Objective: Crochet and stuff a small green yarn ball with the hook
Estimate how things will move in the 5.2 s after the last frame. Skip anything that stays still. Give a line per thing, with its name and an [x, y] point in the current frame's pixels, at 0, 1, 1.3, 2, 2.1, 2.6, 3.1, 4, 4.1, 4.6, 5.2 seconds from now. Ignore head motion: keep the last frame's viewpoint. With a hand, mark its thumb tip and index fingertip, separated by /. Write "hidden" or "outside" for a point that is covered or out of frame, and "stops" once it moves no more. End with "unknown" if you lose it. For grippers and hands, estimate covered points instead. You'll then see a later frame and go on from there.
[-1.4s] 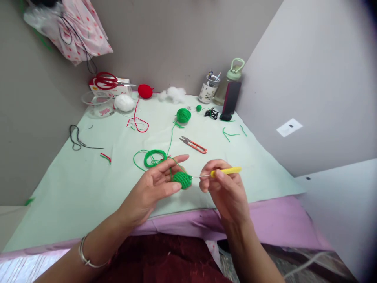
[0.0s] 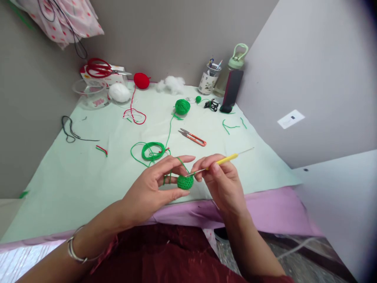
yellow-handled crochet hook: [225, 160] [228, 169] [222, 218] [238, 196] [241, 188] [237, 169] [221, 199] [221, 173] [223, 169] [212, 163] [215, 173]
left hand: [193, 191]/[197, 160] [189, 191]/[191, 185] [194, 181]/[190, 159] [189, 177]/[192, 152] [190, 178]/[192, 151] [186, 179]/[194, 160] [185, 170]/[192, 156] [195, 186]/[192, 158] [193, 183]/[189, 154] [192, 185]/[188, 155] [194, 194]/[182, 142]
right hand: [212, 163]/[204, 168] [202, 179]/[192, 182] [194, 187]/[182, 189] [203, 182]/[197, 178] [207, 180]/[201, 176] [214, 171]/[207, 173] [195, 177]/[189, 172] [198, 171]/[194, 170] [199, 168]/[195, 168] [197, 159]/[191, 163] [192, 175]/[189, 172]

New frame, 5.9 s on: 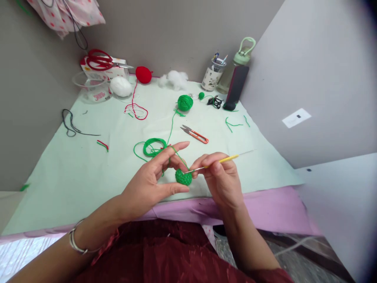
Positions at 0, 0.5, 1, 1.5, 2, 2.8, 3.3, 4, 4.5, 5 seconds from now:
yellow-handled crochet hook: [226, 160] [235, 161] [234, 170] [236, 161] [237, 163] [226, 214] [244, 193] [217, 224] [216, 219] [246, 183]
small green crocheted piece: [184, 178] [183, 179] [181, 178] [182, 178] [182, 176] [178, 169] [181, 171] [180, 169] [182, 173] [178, 178]
left hand: [190, 186]/[189, 143] [192, 189]/[194, 146] [188, 187]/[192, 149] [190, 188]/[196, 148] [188, 185]/[195, 149] [187, 173]/[185, 141] [188, 176]/[184, 146] [188, 173]/[184, 154] [190, 171]/[190, 149] [187, 185]/[192, 152]
right hand: [213, 162]/[202, 165] [216, 167]/[203, 172] [205, 176]/[197, 177] [216, 168]/[205, 173] [209, 170]/[199, 173] [191, 185]/[181, 185] [210, 186]/[198, 180] [193, 195]/[183, 191] [190, 187]/[182, 185] [213, 181]/[207, 177]

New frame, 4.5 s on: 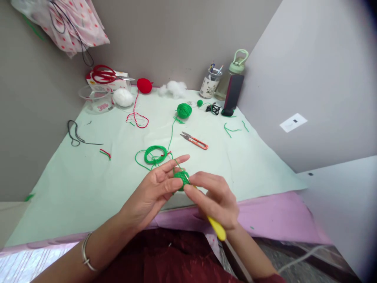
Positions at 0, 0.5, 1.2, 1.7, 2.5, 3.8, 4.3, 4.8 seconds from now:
yellow-handled crochet hook: [216, 226] [242, 190] [228, 202] [230, 174] [227, 175] [234, 178] [216, 225] [235, 173]
small green crocheted piece: [181, 180] [178, 186] [188, 184] [185, 187] [190, 190] [186, 189] [189, 181] [186, 185]
left hand: [188, 179]/[189, 156] [186, 192]/[190, 159] [190, 185]/[191, 162] [188, 189]/[194, 168] [201, 199]/[200, 163] [198, 198]/[201, 168] [193, 179]/[194, 161] [189, 181]/[195, 163]
right hand: [189, 195]/[181, 192] [211, 188]/[205, 184] [197, 185]/[192, 179] [214, 176]/[206, 178] [209, 175]/[201, 178] [207, 183]/[196, 185] [195, 191]/[187, 186] [220, 172]/[212, 175]

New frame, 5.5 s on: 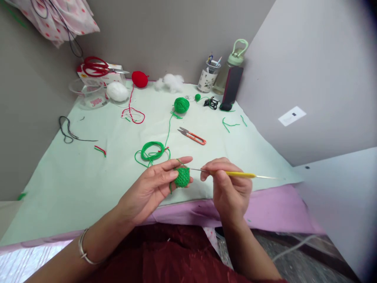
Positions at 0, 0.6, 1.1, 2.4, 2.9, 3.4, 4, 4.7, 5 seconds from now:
yellow-handled crochet hook: [238, 175] [231, 176] [235, 164] [234, 174] [224, 120] [225, 98] [226, 78] [226, 81] [219, 92]
small green crocheted piece: [182, 177] [188, 183] [185, 184] [187, 147] [184, 100] [184, 92] [181, 105] [185, 101] [186, 113]
left hand: [183, 169]/[192, 159] [196, 190]/[195, 159] [196, 191]/[197, 163] [195, 149]/[198, 131] [192, 106]/[197, 83] [190, 86]/[193, 81] [188, 108]/[192, 91] [187, 96]/[192, 91] [193, 115]/[192, 99]
right hand: [218, 169]/[209, 168] [207, 175]/[200, 174] [216, 170]/[206, 174] [201, 156]/[193, 150] [200, 111]/[188, 100] unknown

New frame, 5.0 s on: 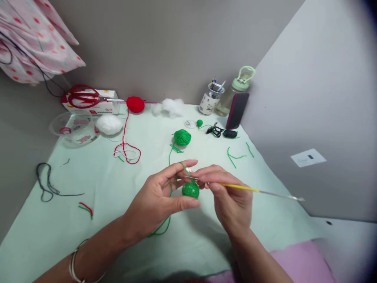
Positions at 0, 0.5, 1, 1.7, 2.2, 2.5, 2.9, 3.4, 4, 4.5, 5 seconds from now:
yellow-handled crochet hook: [238, 187] [223, 175] [230, 173] [233, 174] [210, 228] [232, 212] [232, 230] [241, 182] [234, 198] [232, 171] [229, 185]
small green crocheted piece: [190, 190] [185, 188] [190, 186] [186, 188] [185, 178] [188, 184] [191, 184] [180, 182] [189, 186] [182, 184] [190, 192]
left hand: [200, 201]/[197, 162] [200, 197]/[200, 169] [195, 190]/[197, 166] [190, 192]/[198, 171] [190, 178]/[186, 157] [194, 183]/[191, 159] [197, 185]/[192, 161] [186, 185]/[189, 159] [188, 180]/[195, 162] [180, 178]/[198, 169] [200, 200]/[198, 165]
right hand: [207, 181]/[200, 181] [202, 179]/[197, 179] [210, 173]/[202, 174] [212, 179]/[201, 185] [193, 192]/[181, 191] [203, 187]/[191, 185] [203, 193]/[193, 190] [217, 178]/[209, 176] [205, 183]/[196, 179] [221, 170]/[215, 174] [205, 183]/[199, 181]

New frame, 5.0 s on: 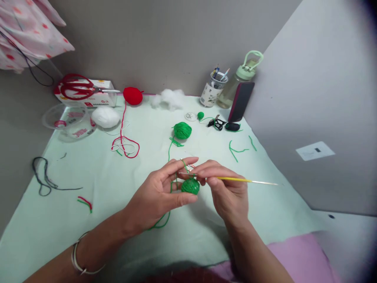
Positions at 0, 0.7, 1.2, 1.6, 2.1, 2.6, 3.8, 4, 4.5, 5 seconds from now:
yellow-handled crochet hook: [232, 179] [232, 172] [232, 232] [230, 238] [247, 197] [233, 176] [234, 177] [237, 185] [233, 203] [233, 166]
small green crocheted piece: [190, 187] [181, 186] [188, 182] [192, 188] [183, 181] [189, 183] [188, 183] [191, 187] [190, 185] [183, 181]
left hand: [200, 196]/[199, 158] [197, 192]/[194, 158] [189, 171]/[189, 153] [200, 185]/[197, 154] [194, 185]/[189, 150] [193, 186]/[192, 148] [193, 181]/[184, 145] [193, 185]/[188, 149] [192, 172]/[190, 151] [183, 165]/[193, 154]
right hand: [206, 178]/[200, 175] [211, 176]/[199, 182] [197, 190]/[190, 186] [202, 194]/[191, 194] [213, 187]/[206, 182] [212, 178]/[201, 179] [207, 175]/[199, 175] [205, 178]/[199, 177] [202, 181]/[194, 177] [221, 164]/[211, 169]

